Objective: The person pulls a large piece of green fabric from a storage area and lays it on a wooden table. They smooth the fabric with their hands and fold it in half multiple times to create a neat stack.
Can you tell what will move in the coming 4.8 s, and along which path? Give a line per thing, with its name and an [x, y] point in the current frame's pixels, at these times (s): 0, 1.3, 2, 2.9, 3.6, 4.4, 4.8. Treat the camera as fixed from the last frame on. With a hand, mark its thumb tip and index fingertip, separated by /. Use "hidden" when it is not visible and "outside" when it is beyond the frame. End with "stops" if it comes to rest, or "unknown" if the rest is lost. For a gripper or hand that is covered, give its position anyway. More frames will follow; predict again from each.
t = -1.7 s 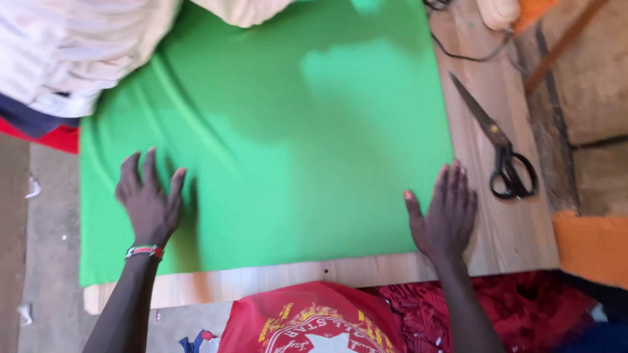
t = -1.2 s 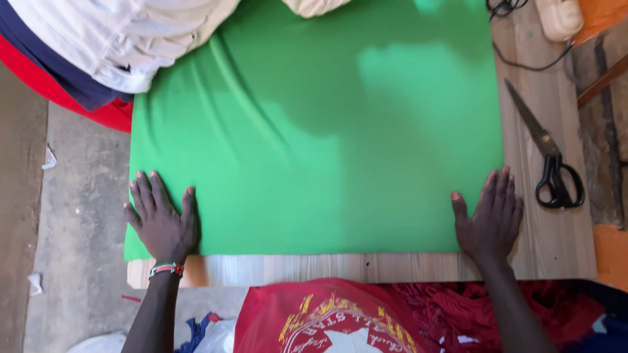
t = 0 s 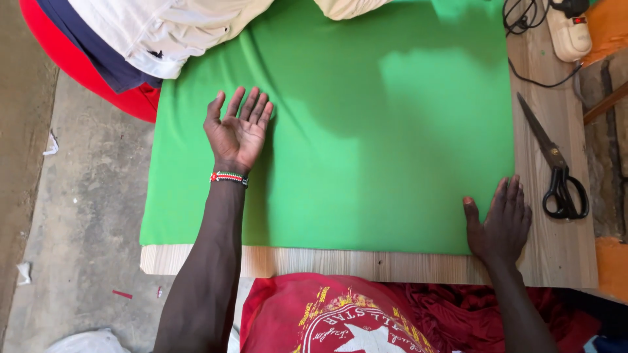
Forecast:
left hand: [224, 97]/[244, 89] [249, 59]/[240, 40] [248, 46]/[214, 17] [313, 66]/[274, 32] [305, 56]/[255, 24] [269, 37]/[232, 7] [256, 32]/[218, 3]

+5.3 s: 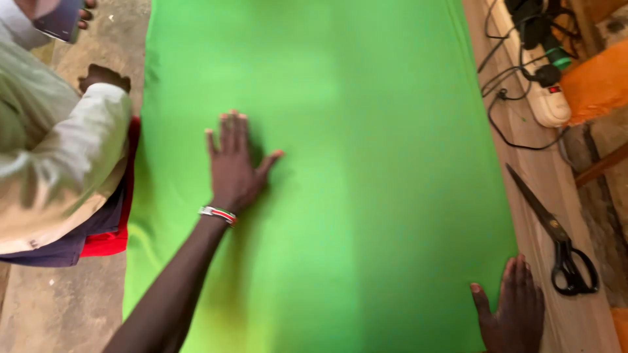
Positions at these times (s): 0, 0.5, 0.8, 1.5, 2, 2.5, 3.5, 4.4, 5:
large green fabric piece: hidden hidden hidden hidden hidden hidden outside outside [50, 202]
left hand: [282, 155]/[244, 116] [496, 265]/[499, 221] [507, 266]/[509, 219] [503, 263]/[507, 217] [503, 264]/[506, 217] [509, 272]/[509, 223] outside/[83, 343] outside outside
right hand: [475, 287]/[513, 259] [469, 289]/[511, 262] [493, 248]/[504, 231] [514, 81]/[517, 88] [550, 99]/[560, 111] [526, 143]/[564, 128] [265, 330]/[287, 305] outside/[31, 269] outside

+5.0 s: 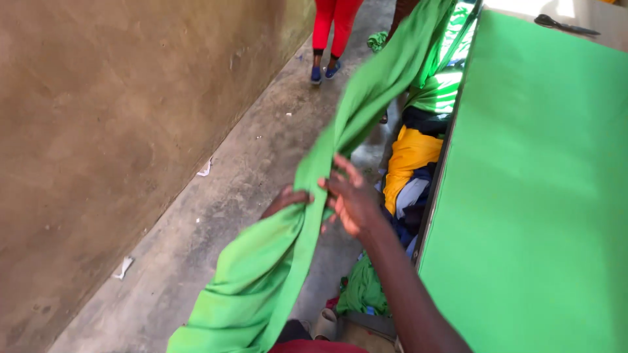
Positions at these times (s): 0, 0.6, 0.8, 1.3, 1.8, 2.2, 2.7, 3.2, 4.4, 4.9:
large green fabric piece: [319, 176] [367, 205] [361, 205] [325, 234] [318, 198] [366, 145] [376, 156] [335, 170] [328, 184] [334, 206]
left hand: [315, 220]/[319, 200] [295, 288]/[303, 265] [258, 276]/[264, 261] [226, 270]/[224, 263] [230, 270]/[227, 261] [285, 247]/[292, 246] [301, 292]/[301, 283] [266, 315]/[278, 312] [274, 256]/[275, 254] [244, 279]/[247, 278]
right hand: [319, 183]/[330, 156] [352, 274]/[356, 265] [322, 311]/[347, 284] [332, 340]/[348, 329] [323, 316]/[339, 298] [282, 278]/[279, 282] [274, 300]/[276, 290] [295, 296]/[290, 317] outside outside

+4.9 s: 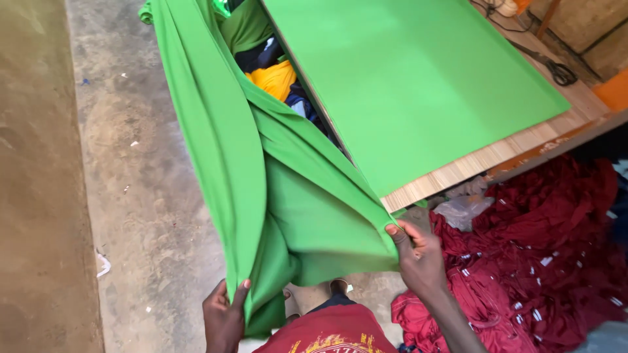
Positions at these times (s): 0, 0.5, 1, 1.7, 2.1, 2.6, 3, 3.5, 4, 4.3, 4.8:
large green fabric piece: [255, 172] [202, 160] [217, 165] [206, 204] [215, 210] [225, 195] [190, 191] [192, 192] [183, 193] [182, 187] [188, 188]
left hand: [247, 282]/[249, 279] [261, 251]/[262, 267] [256, 299]/[250, 300] [292, 329]/[286, 318] [219, 344]/outside [222, 323]/[207, 330] [272, 283]/[261, 288] [260, 277]/[259, 287] [254, 279]/[254, 280] [251, 276]/[250, 278] [251, 281]/[254, 287]
right hand: [390, 229]/[389, 217] [276, 251]/[244, 230] [295, 217]/[285, 216] [281, 235]/[273, 236] [304, 230]/[310, 201] [343, 247]/[346, 242] [266, 297]/[272, 292] [265, 292]/[276, 287] [261, 289]/[269, 286] [260, 294]/[258, 283] [261, 293]/[262, 287]

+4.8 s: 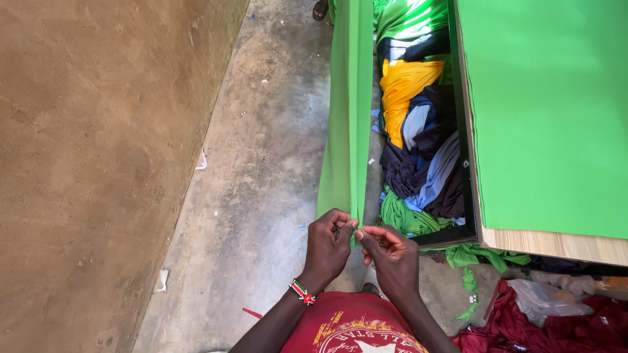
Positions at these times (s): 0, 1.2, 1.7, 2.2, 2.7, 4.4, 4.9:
large green fabric piece: [347, 118] [348, 105] [350, 83] [352, 72] [355, 52] hidden [253, 66]
left hand: [355, 220]/[354, 227] [361, 211]/[353, 230] [356, 189]/[353, 197] [345, 175]/[345, 178] [349, 154]/[346, 163] unknown
right hand: [360, 234]/[359, 231] [355, 236]/[355, 229] [359, 178]/[357, 188] [357, 156]/[355, 163] [349, 180]/[357, 133] [360, 174]/[345, 191] [305, 161]/[293, 162]

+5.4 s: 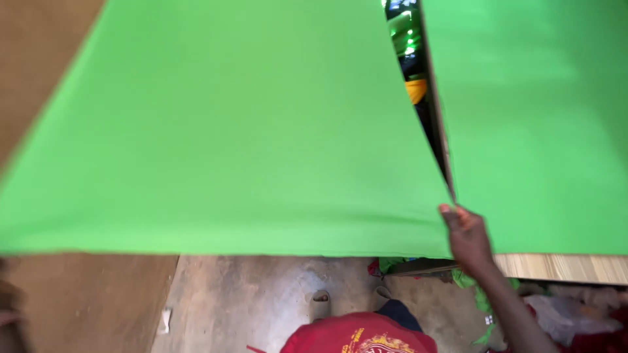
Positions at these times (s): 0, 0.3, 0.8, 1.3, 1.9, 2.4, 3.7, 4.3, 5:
large green fabric piece: [240, 132] [409, 123] [565, 114] [605, 118] [626, 113] [622, 117] [624, 143] outside outside
right hand: [443, 207]/[440, 218] [610, 190]/outside outside outside outside outside outside outside outside

